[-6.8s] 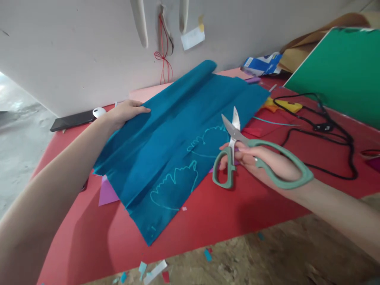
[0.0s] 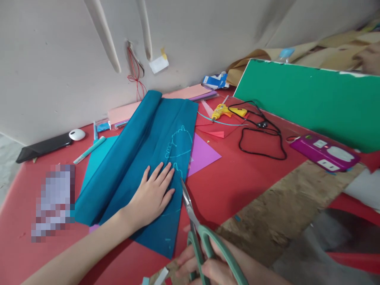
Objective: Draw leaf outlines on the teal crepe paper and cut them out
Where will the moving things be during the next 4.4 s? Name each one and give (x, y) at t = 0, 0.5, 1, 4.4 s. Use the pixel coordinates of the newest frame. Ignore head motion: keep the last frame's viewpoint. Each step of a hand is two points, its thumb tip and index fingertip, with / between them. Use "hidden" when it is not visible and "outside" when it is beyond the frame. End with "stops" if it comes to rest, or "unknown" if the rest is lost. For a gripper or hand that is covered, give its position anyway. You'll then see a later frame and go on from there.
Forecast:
teal crepe paper roll: (145, 162) (145, 161) (149, 162) (159, 177)
green-handled scissors: (196, 228) (218, 218) (242, 207) (249, 209)
left hand: (173, 188)/(176, 170) (174, 187)/(177, 170) (118, 164)/(114, 152) (203, 172)/(203, 174)

